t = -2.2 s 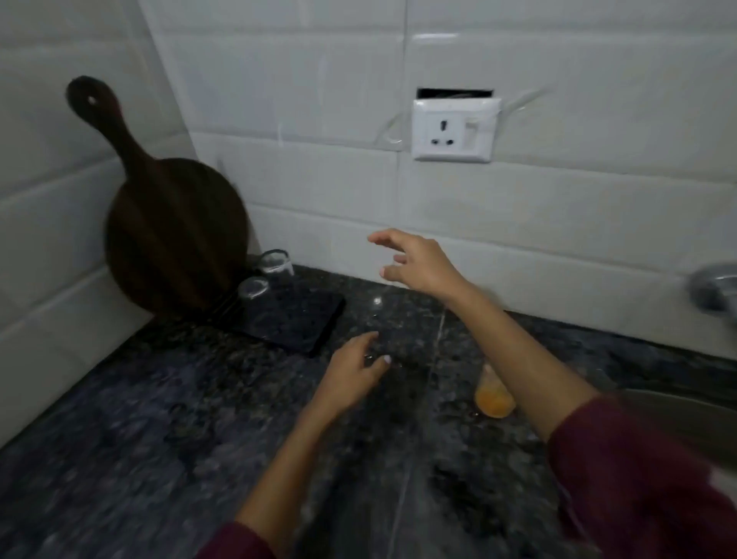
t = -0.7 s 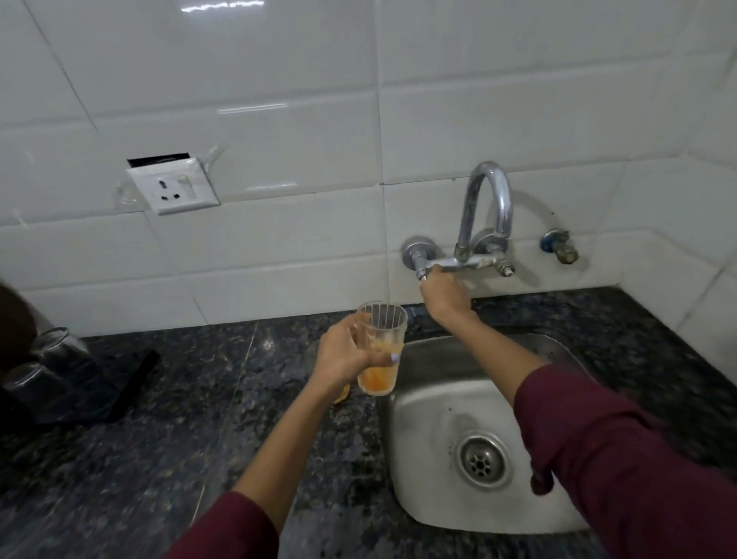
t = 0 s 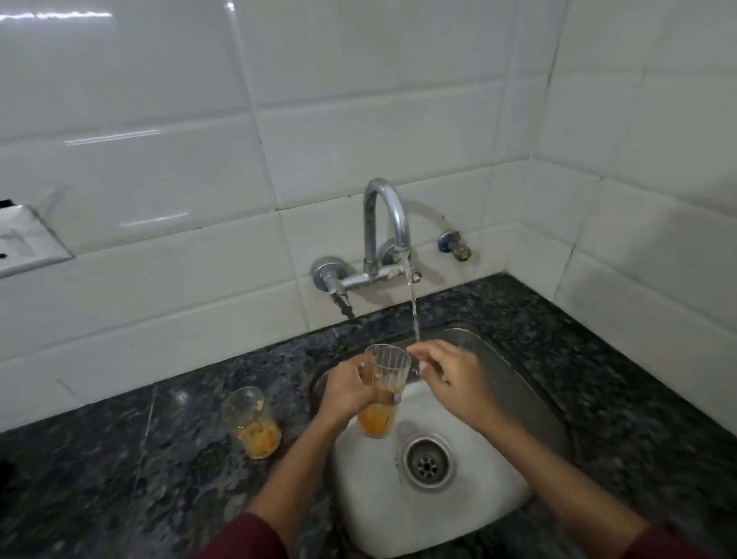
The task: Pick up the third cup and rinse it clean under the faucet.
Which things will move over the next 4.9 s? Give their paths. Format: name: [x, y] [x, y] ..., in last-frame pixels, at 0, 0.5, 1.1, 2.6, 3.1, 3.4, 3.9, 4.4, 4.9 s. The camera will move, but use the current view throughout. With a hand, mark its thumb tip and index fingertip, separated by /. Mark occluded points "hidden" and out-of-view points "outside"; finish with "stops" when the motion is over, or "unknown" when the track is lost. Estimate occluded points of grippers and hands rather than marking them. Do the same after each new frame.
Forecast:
tall ribbed clear glass: [382, 390] [384, 346] [390, 346] [383, 359] [383, 362] [381, 347] [383, 351] [385, 359] [390, 365]
left hand: [399, 402]/[386, 370] [393, 349]/[375, 340] [369, 338]/[368, 341] [360, 341]/[370, 351] [362, 343]/[367, 352] [359, 330]/[372, 338] [360, 335]/[376, 344] [364, 338]/[373, 350] [367, 344]/[384, 356]
right hand: [423, 362]/[409, 347] [397, 328]/[391, 330] [403, 326]/[399, 330] [418, 375]/[389, 364] [415, 382]/[387, 368] [397, 354]/[382, 344] [409, 366]/[387, 352] [417, 375]/[392, 361] [415, 382]/[398, 377]

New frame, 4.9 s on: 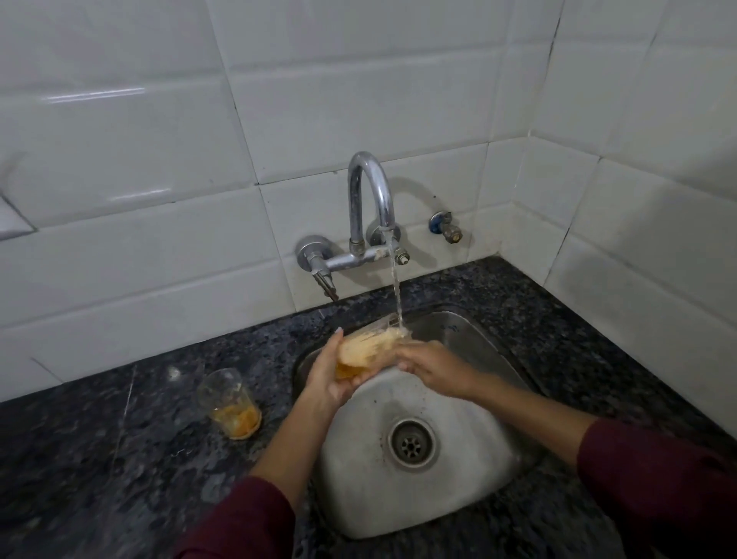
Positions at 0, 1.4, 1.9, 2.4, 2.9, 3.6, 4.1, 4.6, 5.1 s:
tall ribbed clear glass: [371, 349] [389, 377] [386, 368] [392, 362] [392, 356] [386, 364] [391, 378] [393, 412] [395, 346]
left hand: [348, 328]/[366, 340] [409, 381]/[406, 360] [401, 381]/[409, 355] [415, 379]/[400, 339] [415, 376]/[382, 322] [412, 370]/[396, 332] [418, 372]/[385, 336] [385, 373]/[401, 392] [389, 328]/[383, 335]
right hand: [395, 367]/[378, 362] [403, 332]/[394, 347] [409, 326]/[400, 340] [410, 321]/[400, 335] [403, 320]/[393, 338] [405, 319]/[395, 334] [399, 330]/[385, 335] [407, 376]/[397, 372] [398, 388]/[391, 309]

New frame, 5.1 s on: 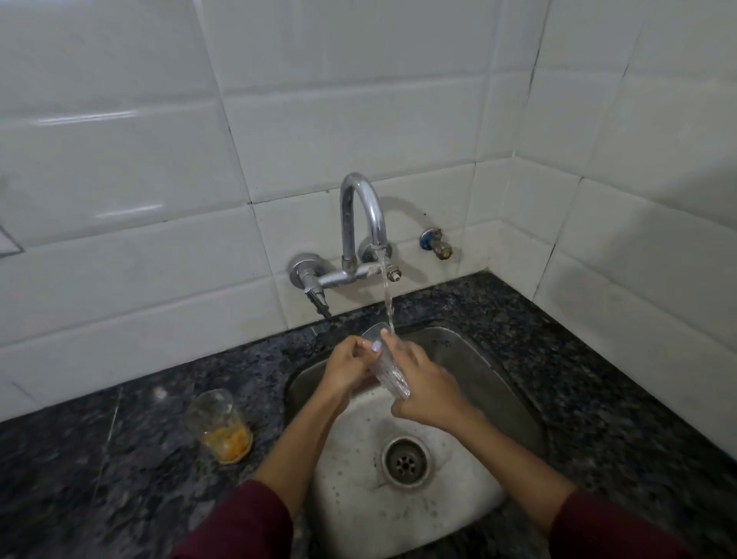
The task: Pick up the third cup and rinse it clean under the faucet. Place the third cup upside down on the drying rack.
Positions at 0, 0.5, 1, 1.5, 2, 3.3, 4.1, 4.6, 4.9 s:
tall ribbed clear glass: [388, 363] [393, 355] [396, 361] [390, 354] [391, 360] [425, 371] [425, 383] [228, 362] outside
left hand: [382, 345]/[376, 352] [380, 347]/[380, 342] [375, 352]/[368, 346] [375, 345]/[369, 342] [404, 369]/[384, 323] [329, 312]/[304, 297] [342, 351]/[325, 332] [138, 409]/[134, 389] outside
right hand: [392, 406]/[384, 326] [392, 393]/[387, 315] [390, 387]/[385, 322] [391, 377]/[374, 343] [367, 400]/[380, 355] [431, 383]/[429, 343] [412, 390]/[423, 339] [195, 392]/[208, 313] outside

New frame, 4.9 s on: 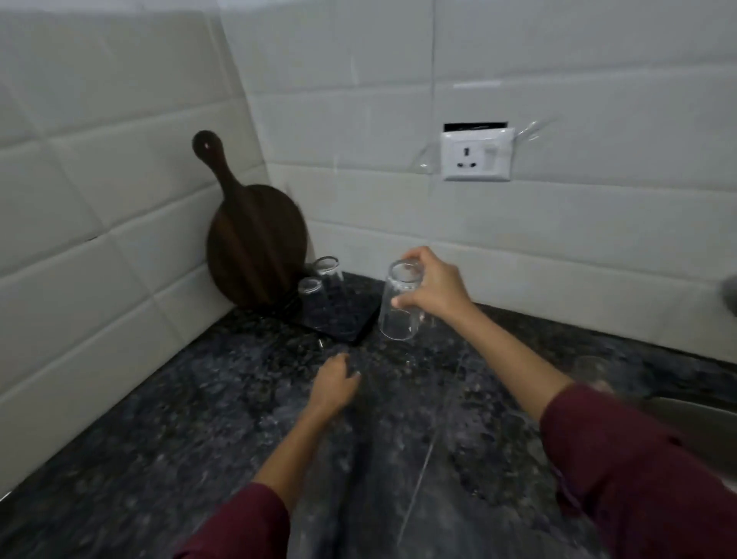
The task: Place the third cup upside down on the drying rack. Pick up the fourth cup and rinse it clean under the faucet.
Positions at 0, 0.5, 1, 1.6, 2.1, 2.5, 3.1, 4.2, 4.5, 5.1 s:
tall ribbed clear glass: [402, 300] [335, 306] [336, 303] [342, 307] [342, 307] [342, 307] [342, 307] hidden hidden hidden
clear drinking glass: [591, 372] [591, 372] [591, 372] [591, 372] [590, 392] [681, 391] [699, 410] outside outside outside
left hand: [360, 372]/[350, 361] [335, 388]/[320, 364] [342, 380]/[328, 356] [541, 394]/[536, 352] [624, 426]/[588, 381] [719, 427]/[685, 371] outside/[706, 394] outside outside outside
right hand: [392, 306]/[404, 261] [321, 308]/[327, 276] [330, 305]/[340, 265] [581, 329]/[583, 306] [712, 392]/[705, 371] outside outside outside outside outside

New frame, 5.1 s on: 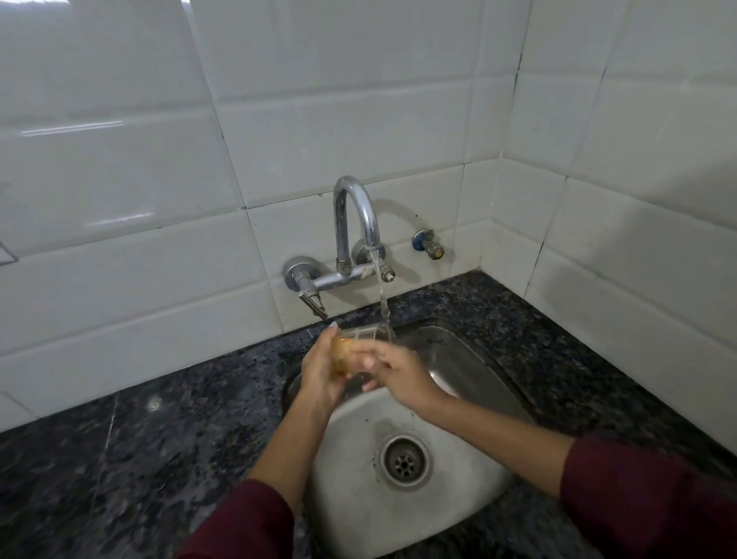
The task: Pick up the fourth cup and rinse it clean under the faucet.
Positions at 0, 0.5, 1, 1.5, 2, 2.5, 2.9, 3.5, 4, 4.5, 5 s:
clear drinking glass: [360, 349] [357, 349] [361, 350] [363, 350] [369, 378] [376, 429] [371, 409] [381, 370] [384, 361] [382, 368] [379, 366]
left hand: [343, 325]/[346, 334] [343, 324]/[355, 337] [348, 326]/[360, 337] [347, 328]/[367, 340] [360, 357]/[372, 363] [382, 392]/[405, 429] [372, 373]/[395, 398] [402, 379]/[391, 355] [407, 379]/[379, 337] [407, 377]/[385, 343] [401, 372]/[392, 341]
right hand: [364, 357]/[352, 346] [359, 342]/[351, 342] [366, 340]/[355, 342] [367, 345]/[356, 343] [379, 360]/[375, 365] [388, 391]/[382, 400] [387, 373]/[384, 375] [392, 331]/[385, 348] [390, 328]/[381, 345] [394, 331]/[382, 348] [390, 322]/[383, 339]

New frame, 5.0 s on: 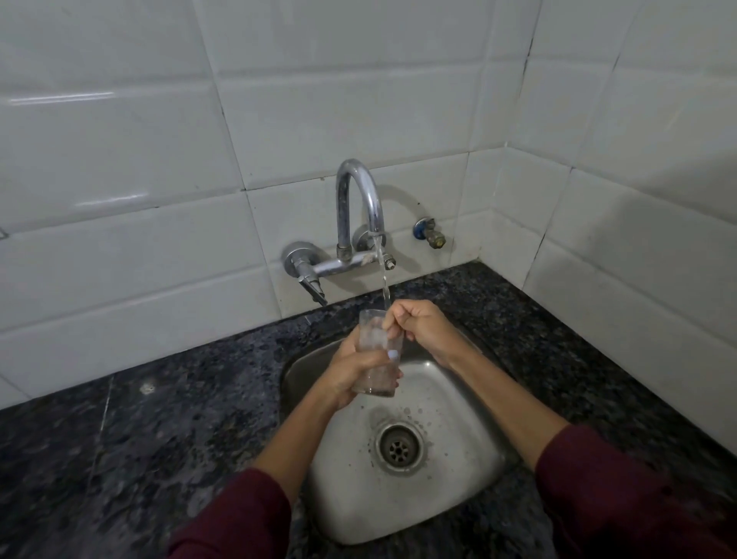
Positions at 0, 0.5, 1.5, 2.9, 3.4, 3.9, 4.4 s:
clear drinking glass: [379, 353] [378, 353] [379, 343] [382, 345] [399, 339] [416, 345] [412, 370]
left hand: [401, 360]/[392, 328] [402, 361]/[390, 323] [369, 327]/[374, 326] [388, 368]/[373, 298] [338, 307]/[302, 293] [320, 306]/[303, 282] [347, 359]/[328, 332]
right hand: [391, 309]/[384, 326] [394, 310]/[385, 328] [375, 377]/[380, 309] [365, 380]/[365, 340] [404, 371]/[403, 321] [424, 366]/[419, 326] [400, 382]/[401, 326]

